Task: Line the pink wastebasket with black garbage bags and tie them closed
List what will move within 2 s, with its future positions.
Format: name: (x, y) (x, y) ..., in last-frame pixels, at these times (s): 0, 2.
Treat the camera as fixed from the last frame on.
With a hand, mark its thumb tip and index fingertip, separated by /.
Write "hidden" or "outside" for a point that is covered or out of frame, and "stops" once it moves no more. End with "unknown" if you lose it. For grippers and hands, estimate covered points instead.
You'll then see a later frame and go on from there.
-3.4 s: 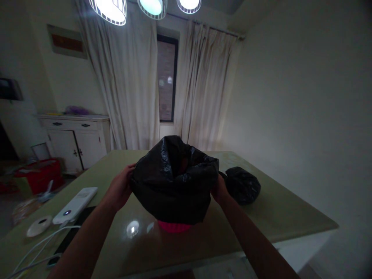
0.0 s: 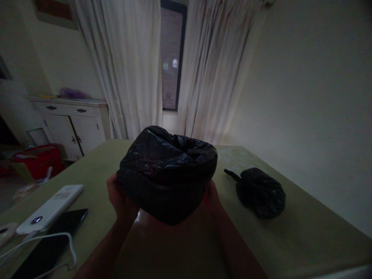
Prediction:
open black garbage bag: (169, 174) (177, 176)
left hand: (135, 177)/(124, 173) (140, 174)/(143, 170)
right hand: (202, 174)/(195, 171) (213, 170)/(211, 168)

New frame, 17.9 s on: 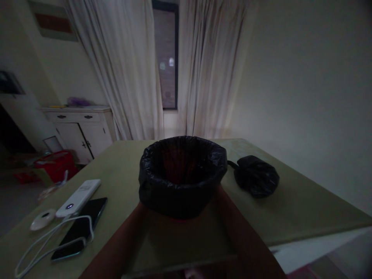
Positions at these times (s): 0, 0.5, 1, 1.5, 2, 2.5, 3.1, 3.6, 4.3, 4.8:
open black garbage bag: hidden (182, 184) (184, 194) (186, 186) (180, 155) (156, 132) (136, 106) (71, 112) (103, 163) (101, 164)

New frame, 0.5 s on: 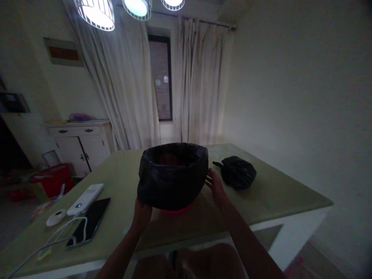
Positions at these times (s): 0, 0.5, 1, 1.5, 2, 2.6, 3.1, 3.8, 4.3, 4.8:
pink plastic wastebasket: (176, 200) (176, 200) (176, 200) (176, 200) (176, 200) (176, 200) (176, 200) (176, 200) (173, 182) (179, 185)
open black garbage bag: (173, 177) (173, 179) (173, 170) (169, 150) (152, 136) (139, 120) (93, 126) (111, 163) stops
bundled black garbage bag: (238, 173) (238, 173) (238, 173) (238, 173) (238, 173) hidden hidden hidden hidden (176, 153)
left hand: (154, 193)/(153, 187) (153, 187)/(147, 167) (149, 157)/(150, 156) (143, 129)/(144, 133) (114, 124)/(112, 127) (129, 132)/(118, 127) (113, 150)/(110, 140) (137, 152)/(138, 152) (155, 157)/(153, 153) (152, 155)/(151, 150)
right hand: (210, 168)/(204, 170) (200, 151)/(202, 153) (197, 133)/(196, 134) (185, 111)/(185, 112) (172, 101)/(170, 102) (145, 91)/(138, 83) (147, 116)/(147, 108) unknown

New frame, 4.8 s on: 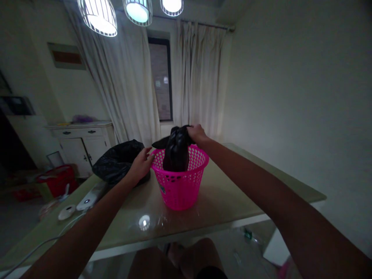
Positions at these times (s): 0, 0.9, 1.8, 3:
bundled black garbage bag: (177, 150) (178, 160) (173, 157) (160, 146)
left hand: (155, 153)/(154, 149) (166, 153)/(164, 147) (161, 150)/(161, 145) (139, 145)/(138, 145)
right hand: (184, 130)/(183, 131) (187, 146)/(187, 149) (190, 144)/(188, 141) (201, 137)/(205, 133)

